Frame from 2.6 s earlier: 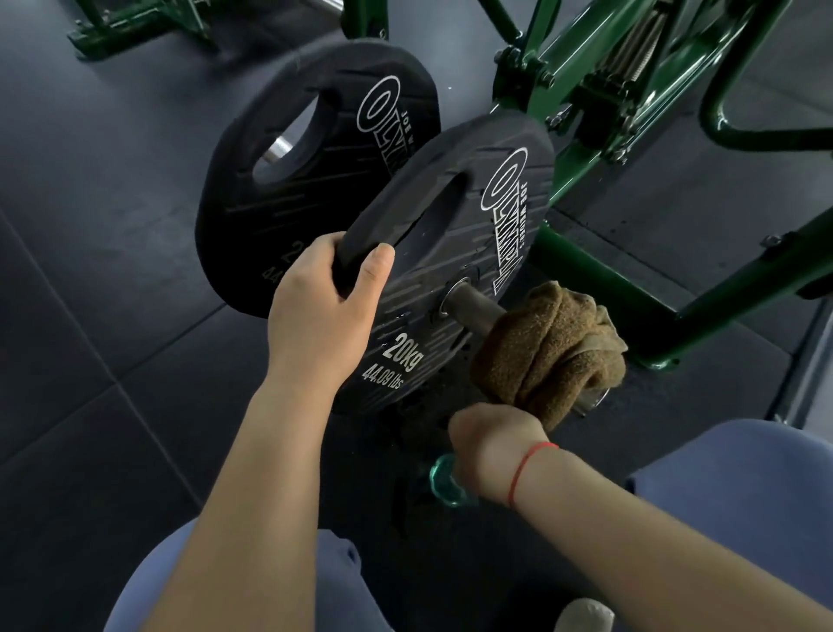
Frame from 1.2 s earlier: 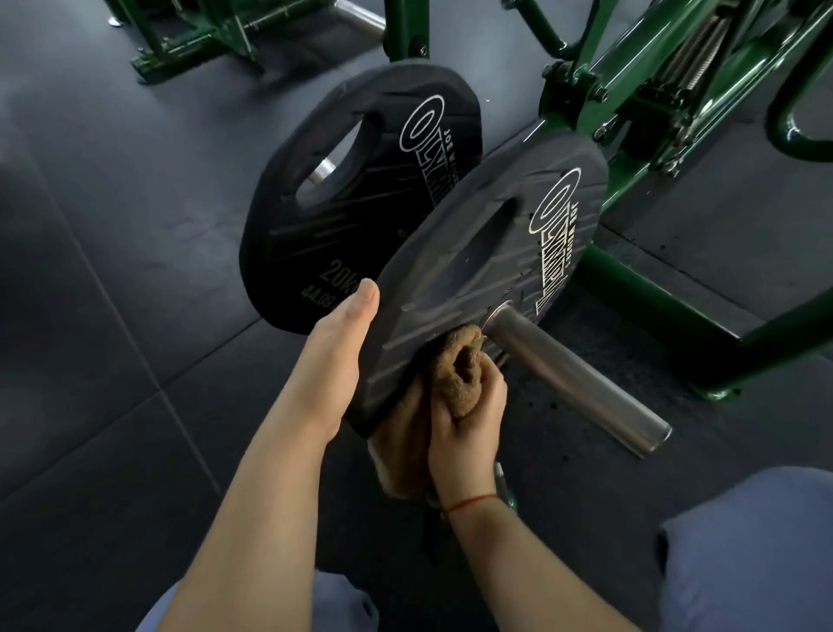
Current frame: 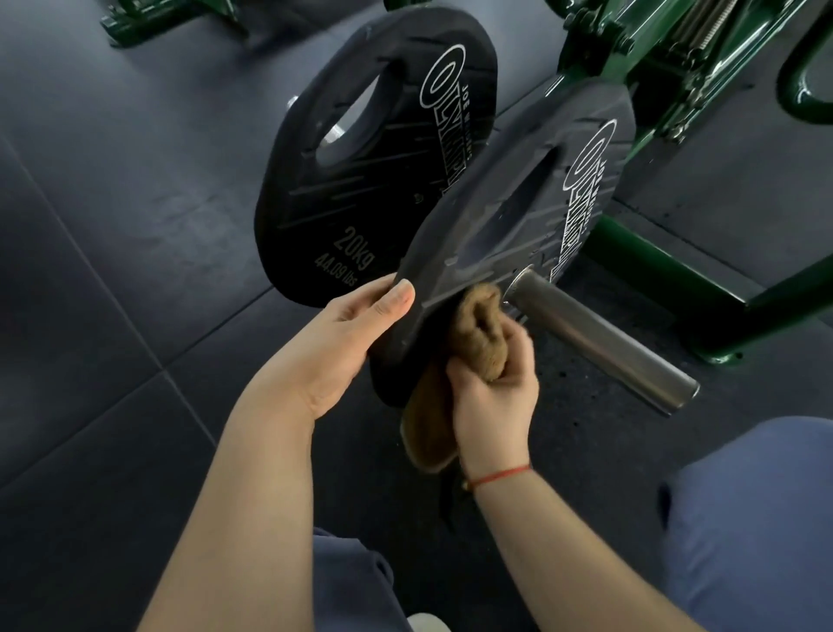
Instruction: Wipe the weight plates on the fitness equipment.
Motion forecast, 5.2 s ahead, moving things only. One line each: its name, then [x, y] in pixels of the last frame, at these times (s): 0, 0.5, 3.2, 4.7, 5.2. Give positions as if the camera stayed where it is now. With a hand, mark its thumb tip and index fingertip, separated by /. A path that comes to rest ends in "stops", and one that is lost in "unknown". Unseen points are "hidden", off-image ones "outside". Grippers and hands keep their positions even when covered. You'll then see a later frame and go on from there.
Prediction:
black 20 kg weight plate: [505, 254] [510, 253] [543, 232] [530, 270] [518, 272]
brown cloth: [456, 365] [470, 363] [505, 266] [457, 352] [449, 375]
left hand: [417, 276]/[419, 271] [402, 284]/[401, 257] [414, 284]/[406, 281] [429, 317]/[431, 273] [426, 316]/[430, 276]
right hand: [458, 356]/[479, 311] [459, 359]/[472, 322] [507, 305]/[549, 235] [477, 352]/[500, 325] [462, 372]/[480, 361]

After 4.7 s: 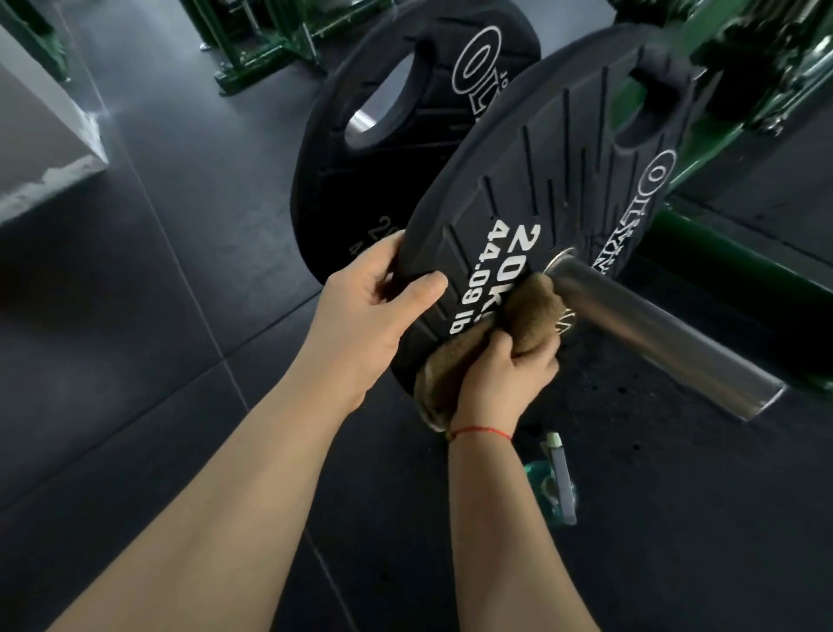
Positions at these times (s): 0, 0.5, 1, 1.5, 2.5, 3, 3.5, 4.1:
black 20 kg weight plate: [547, 228] [531, 228] [497, 225] [466, 200] [505, 230] [537, 244] [556, 234] [541, 242]
brown cloth: [484, 341] [477, 368] [462, 362] [462, 360] [443, 132] [603, 71] [569, 143] [573, 37]
left hand: [437, 281]/[439, 235] [432, 278]/[435, 234] [422, 260]/[423, 217] [416, 261]/[438, 222] [418, 276]/[428, 223] [447, 302]/[436, 263] [435, 274]/[434, 275] [456, 269]/[441, 216]
right hand: [501, 336]/[533, 313] [490, 364]/[512, 354] [478, 348]/[508, 326] [436, 368]/[492, 344] [431, 169]/[440, 82] [614, 15]/outside [411, 185]/[412, 167] [571, 14]/outside

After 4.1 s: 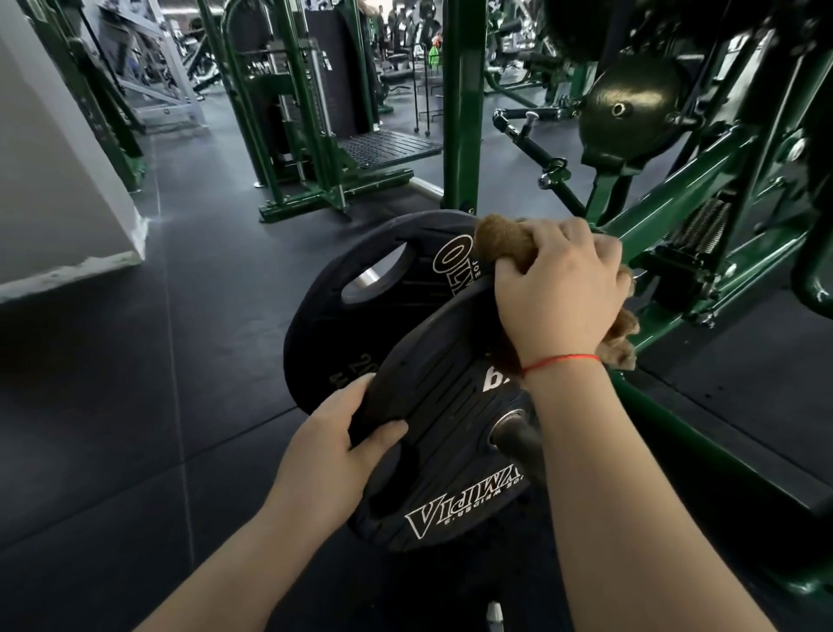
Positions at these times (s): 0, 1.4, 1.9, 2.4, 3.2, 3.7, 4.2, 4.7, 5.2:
black 20 kg weight plate: [479, 410] [472, 418] [479, 407] [486, 412] [487, 410] [504, 412] [475, 410] [488, 404] [495, 408]
brown cloth: [510, 267] [462, 292] [524, 284] [544, 301] [538, 283] [470, 379] [522, 352] [433, 444] [427, 469]
left hand: [406, 422]/[401, 376] [418, 385]/[410, 373] [426, 368]/[398, 328] [407, 408]/[397, 380] [420, 395]/[394, 347] [411, 410]/[384, 389] [391, 396]/[398, 382] [381, 385]/[394, 364] [370, 372]/[375, 360]
right hand: [507, 256]/[521, 227] [434, 295]/[463, 270] [525, 252]/[539, 230] [561, 266]/[565, 239] [517, 328]/[557, 273] [445, 421]/[487, 365] [538, 329]/[571, 307] [456, 425]/[500, 398] [410, 494]/[459, 441]

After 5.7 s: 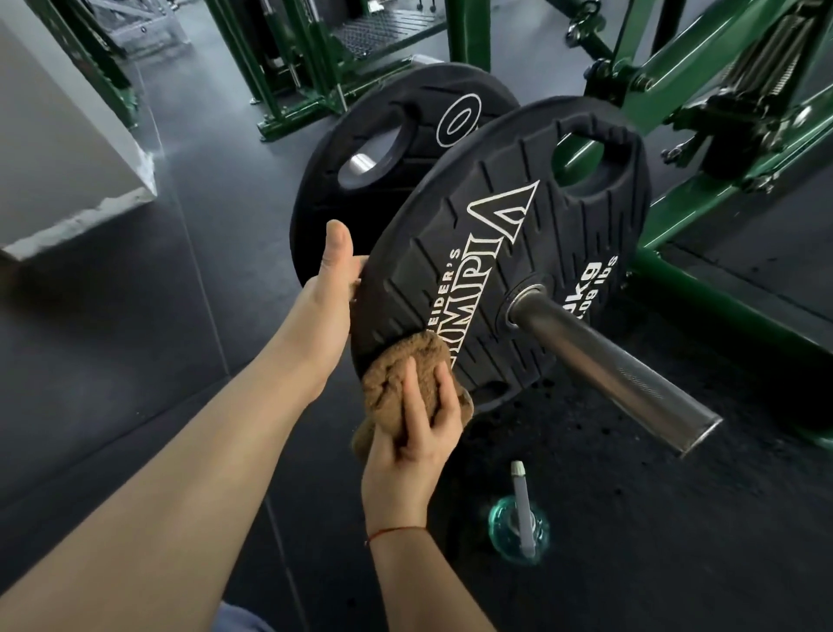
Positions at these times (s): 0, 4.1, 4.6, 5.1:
brown cloth: [406, 384] hidden hidden [417, 427]
left hand: [340, 226]/[409, 264] [390, 340]/[371, 330] [397, 283]/[373, 287] [422, 247]/[400, 251]

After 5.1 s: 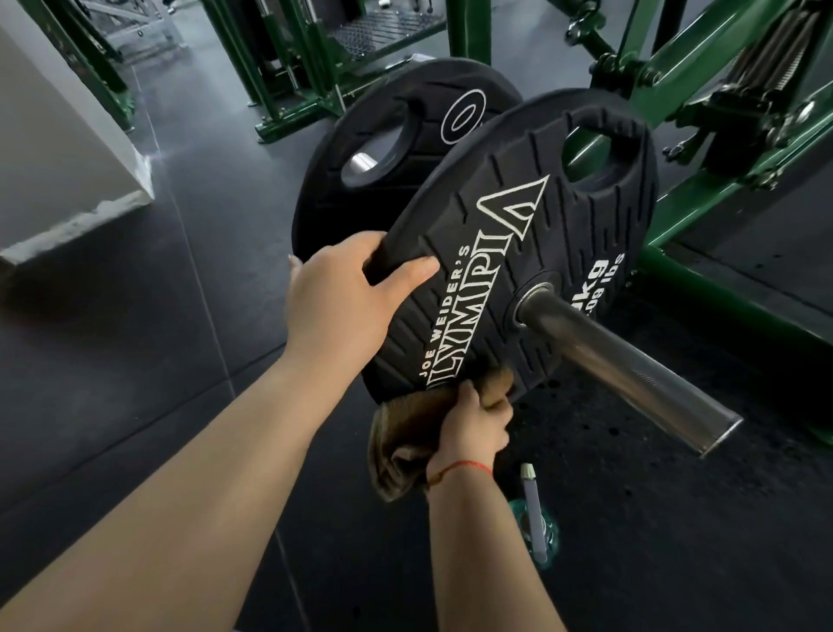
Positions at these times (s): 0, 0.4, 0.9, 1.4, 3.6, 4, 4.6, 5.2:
brown cloth: [423, 430] [438, 383] [450, 397] [450, 370] hidden [457, 422] [427, 424] [437, 441]
left hand: [430, 243]/[406, 248] [449, 264]/[397, 206] [400, 358]/[379, 333] [421, 303]/[387, 247] [409, 323]/[370, 330] [412, 324]/[374, 322] [411, 321]/[369, 323] [408, 316]/[372, 319]
right hand: [471, 382]/[497, 393] [472, 367]/[512, 346] [497, 374]/[522, 360] [467, 363]/[499, 333] unknown

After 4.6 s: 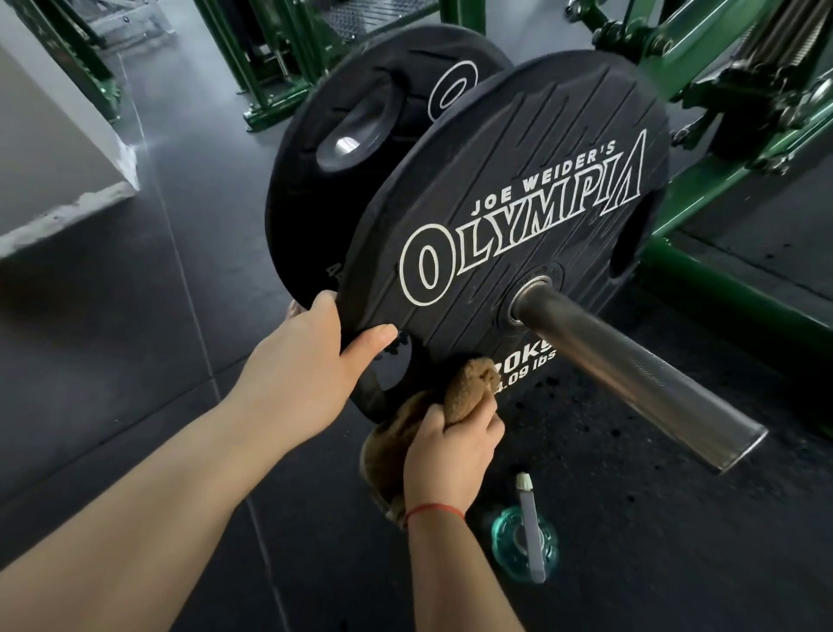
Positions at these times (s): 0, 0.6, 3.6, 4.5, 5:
black 20 kg weight plate: [508, 254] [507, 253] [508, 248] [484, 280] [488, 266]
brown cloth: [416, 430] [428, 447] [400, 424] [565, 90] [627, 116]
left hand: [393, 320]/[348, 322] [390, 315]/[351, 318] [394, 293]/[365, 299] [407, 261]/[399, 213] [423, 252]/[385, 216]
right hand: [438, 406]/[480, 384] [473, 408]/[491, 406] [444, 357]/[456, 364] [396, 170]/[398, 136] [597, 32]/[595, 27]

